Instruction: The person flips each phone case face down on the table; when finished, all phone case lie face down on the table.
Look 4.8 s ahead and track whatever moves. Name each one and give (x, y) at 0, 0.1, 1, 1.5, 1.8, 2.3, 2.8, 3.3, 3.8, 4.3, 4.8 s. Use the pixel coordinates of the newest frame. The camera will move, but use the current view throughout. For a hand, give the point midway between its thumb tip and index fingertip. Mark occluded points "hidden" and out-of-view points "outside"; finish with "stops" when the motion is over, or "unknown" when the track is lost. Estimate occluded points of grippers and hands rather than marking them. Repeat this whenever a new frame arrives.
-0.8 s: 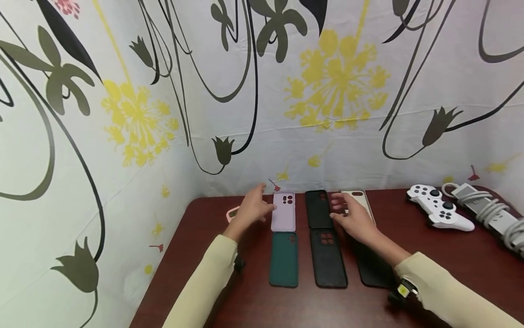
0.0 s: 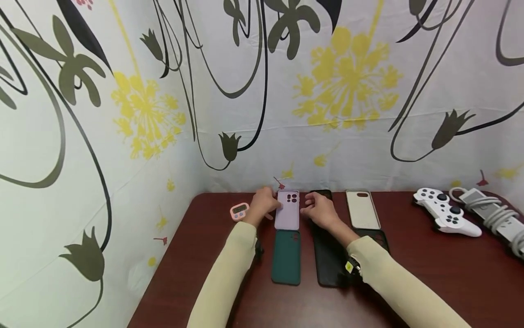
left hand: (284, 203) (284, 204) (283, 202) (283, 201) (282, 201) (279, 200) (279, 195) (278, 192) (284, 190) (291, 190) (294, 190)
right hand: (308, 203) (306, 204) (304, 211) (304, 208) (303, 208) (300, 208) (296, 209) (290, 210) (289, 204) (288, 206) (293, 197)

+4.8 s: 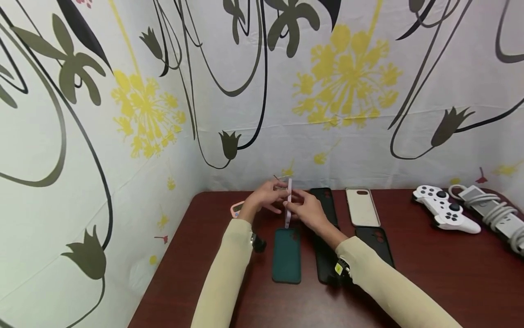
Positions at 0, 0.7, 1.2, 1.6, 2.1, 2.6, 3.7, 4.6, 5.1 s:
left hand: (294, 188) (290, 197) (286, 199) (286, 200) (285, 201) (285, 201) (302, 195) (322, 212) (317, 212)
right hand: (293, 195) (298, 195) (301, 199) (300, 205) (298, 209) (299, 208) (334, 200) (339, 209) (340, 209)

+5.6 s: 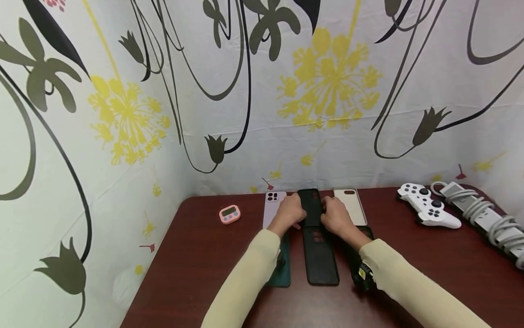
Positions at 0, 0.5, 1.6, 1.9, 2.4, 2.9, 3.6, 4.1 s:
left hand: (305, 205) (303, 202) (302, 199) (303, 197) (308, 196) (311, 198) (315, 203) (316, 205)
right hand: (329, 209) (324, 207) (310, 201) (310, 199) (311, 199) (312, 195) (324, 197) (327, 198)

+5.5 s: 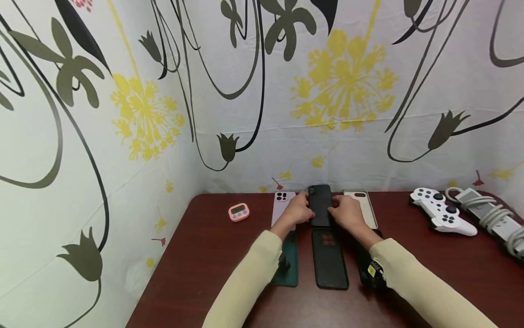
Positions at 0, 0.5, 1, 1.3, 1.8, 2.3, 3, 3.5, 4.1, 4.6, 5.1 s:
left hand: (317, 203) (316, 204) (315, 206) (316, 206) (321, 206) (341, 190) (353, 202) (353, 211) (356, 212) (355, 208) (349, 200)
right hand: (335, 204) (334, 206) (334, 208) (334, 209) (349, 198) (371, 196) (376, 202) (374, 204) (374, 204) (374, 205) (366, 206)

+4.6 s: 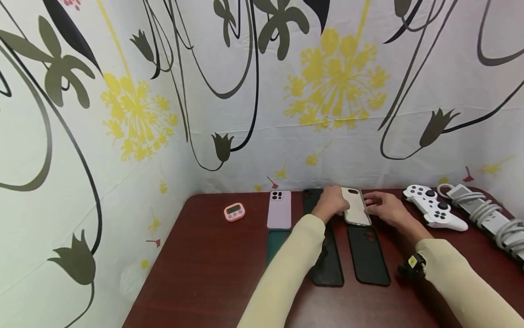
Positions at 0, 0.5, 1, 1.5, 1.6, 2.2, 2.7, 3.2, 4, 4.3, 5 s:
beige phone case: (355, 206) (347, 203) (344, 203) (345, 202) (345, 202) (351, 201) (352, 201) stops
left hand: (349, 206) (343, 198) (339, 195) (341, 194) (343, 193) (353, 189) (354, 192) (358, 200) (357, 201) (353, 200) (350, 201)
right hand: (368, 203) (360, 204) (357, 202) (355, 195) stops

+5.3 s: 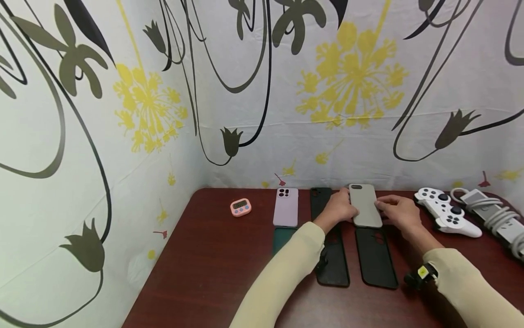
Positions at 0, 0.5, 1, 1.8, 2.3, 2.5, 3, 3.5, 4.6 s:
left hand: (359, 204) (358, 210) (357, 214) (357, 214) (359, 216) (361, 218) (370, 223) (372, 247) (379, 247)
right hand: (381, 200) (379, 204) (378, 206) (378, 207) (384, 209) (389, 213) (394, 227) (394, 243) (392, 240)

